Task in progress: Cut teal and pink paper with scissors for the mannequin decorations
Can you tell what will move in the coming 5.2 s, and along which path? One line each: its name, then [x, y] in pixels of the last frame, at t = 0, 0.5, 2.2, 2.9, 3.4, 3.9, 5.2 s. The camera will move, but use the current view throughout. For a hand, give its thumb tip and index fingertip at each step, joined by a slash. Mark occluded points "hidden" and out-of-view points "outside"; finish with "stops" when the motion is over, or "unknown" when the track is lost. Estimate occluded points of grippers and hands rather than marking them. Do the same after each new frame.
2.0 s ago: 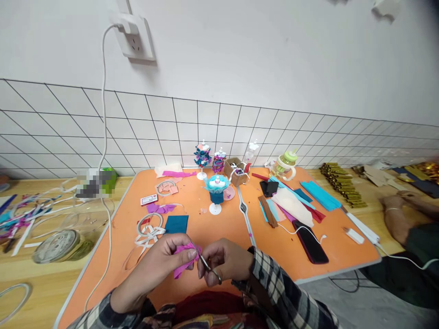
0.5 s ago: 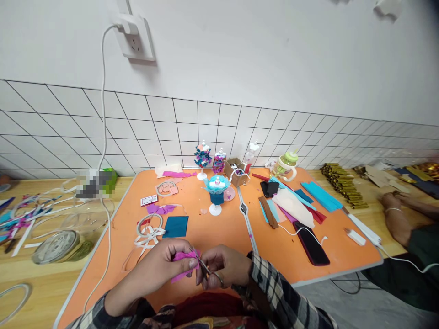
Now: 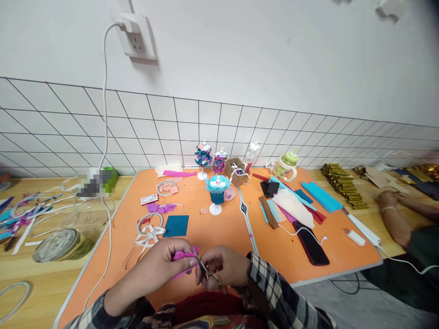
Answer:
small metal scissors: [206, 270] [224, 237] [242, 232] [246, 237] stops
pink paper strip: [186, 260] [179, 216] [172, 206] [203, 234] [205, 233] [207, 232] [210, 230]
pink paper offcut: hidden [178, 244] hidden [170, 205] stops
left hand: [199, 258]/[188, 270] [187, 212]/[184, 214] [183, 205]/[176, 191] [208, 237]/[209, 214] [201, 229]/[196, 233] [201, 228]/[198, 233] [215, 234]/[211, 230]
right hand: [201, 295]/[197, 284] [217, 246]/[222, 242] [234, 233]/[236, 230] [205, 232]/[208, 233] [212, 228]/[213, 232] [215, 227]/[215, 232] [208, 229]/[211, 230]

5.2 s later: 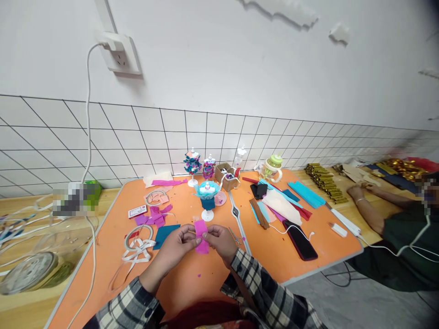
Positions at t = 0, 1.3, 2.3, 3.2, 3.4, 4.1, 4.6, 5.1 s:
left hand: [205, 240]/[202, 236] [203, 235]/[201, 242] [207, 243]/[201, 255] [199, 236]/[197, 237] [198, 237]/[197, 234] [200, 237]/[198, 241] [200, 238]/[198, 244] [199, 236]/[196, 241]

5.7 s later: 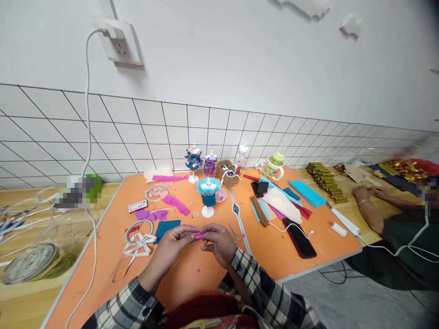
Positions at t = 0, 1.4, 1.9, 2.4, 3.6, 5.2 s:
small metal scissors: [236, 235] [236, 235] [236, 235] [236, 235] hidden [223, 240]
pink paper strip: [199, 236] [198, 236] [196, 240] [199, 237] [184, 229] [184, 241]
left hand: [197, 235]/[197, 231] [199, 238]/[197, 238] [193, 229]/[198, 235] [202, 236]/[197, 241] [189, 227]/[184, 229] [190, 235]/[182, 245]
right hand: [201, 234]/[202, 234] [197, 238]/[200, 232] [196, 238]/[198, 239] [202, 236]/[202, 239] [215, 228]/[217, 226] [221, 244]/[224, 238]

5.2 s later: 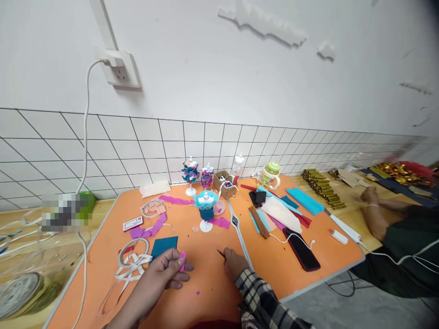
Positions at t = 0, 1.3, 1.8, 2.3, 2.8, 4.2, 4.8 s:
small metal scissors: [224, 256] [214, 234] [209, 239] [192, 280] [188, 287] [187, 295] [189, 297]
pink paper strip: [182, 261] [199, 239] [186, 241] [171, 234] [176, 250] [173, 259] [171, 262]
left hand: [189, 254]/[180, 266] [188, 246]/[185, 240] [193, 243]/[191, 245] [177, 236]/[172, 229] [184, 248]/[179, 250] [180, 256]/[174, 259] [180, 259]/[171, 262]
right hand: [221, 261]/[224, 253] [198, 241]/[207, 238] [188, 246]/[200, 243] [180, 306]/[185, 295] [171, 321]/[183, 307] outside/[182, 328] outside

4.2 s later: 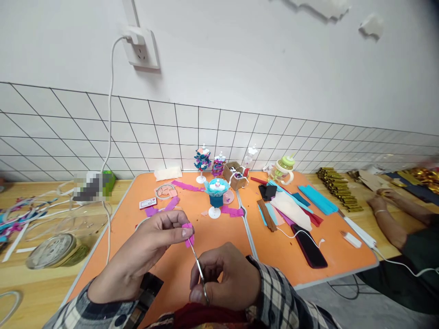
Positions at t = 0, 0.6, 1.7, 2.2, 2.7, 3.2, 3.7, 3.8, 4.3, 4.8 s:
pink paper strip: [188, 234] [187, 236] [188, 234] [190, 232] [192, 236] [188, 242] [187, 244] stops
right hand: [180, 311]/[193, 295] [183, 311]/[193, 301] [189, 293]/[196, 291] [187, 298]/[193, 290] [186, 302]/[195, 290] [192, 302]/[194, 295] [193, 302]/[195, 293] [192, 302]/[195, 295] [184, 313]/[196, 299] [184, 311]/[195, 298]

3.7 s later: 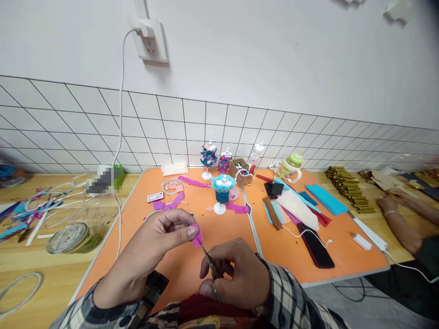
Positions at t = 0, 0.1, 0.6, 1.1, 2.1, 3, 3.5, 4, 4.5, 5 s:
small metal scissors: [210, 263] [209, 262] [210, 264] [211, 265] [221, 236] [223, 220] [235, 198] [237, 208] [220, 223] [204, 252]
pink paper strip: [196, 237] [196, 237] [196, 238] [197, 239] [197, 266] [213, 240] [212, 207] [213, 205] [194, 203] [194, 217]
left hand: [202, 230]/[198, 232] [202, 230]/[198, 233] [201, 233]/[194, 234] [201, 233]/[194, 235] [177, 258]/[187, 276] [210, 241]/[210, 241] [208, 218]/[209, 209] [211, 208]/[210, 206] [198, 204]/[192, 199] [201, 216]/[194, 208]
right hand: [202, 293]/[203, 285] [200, 293]/[203, 286] [194, 302]/[205, 290] [194, 300]/[203, 289] [209, 260]/[208, 252] [205, 241]/[220, 228] [214, 205]/[226, 206] [217, 205]/[225, 211] [199, 233]/[202, 232] [186, 285]/[189, 270]

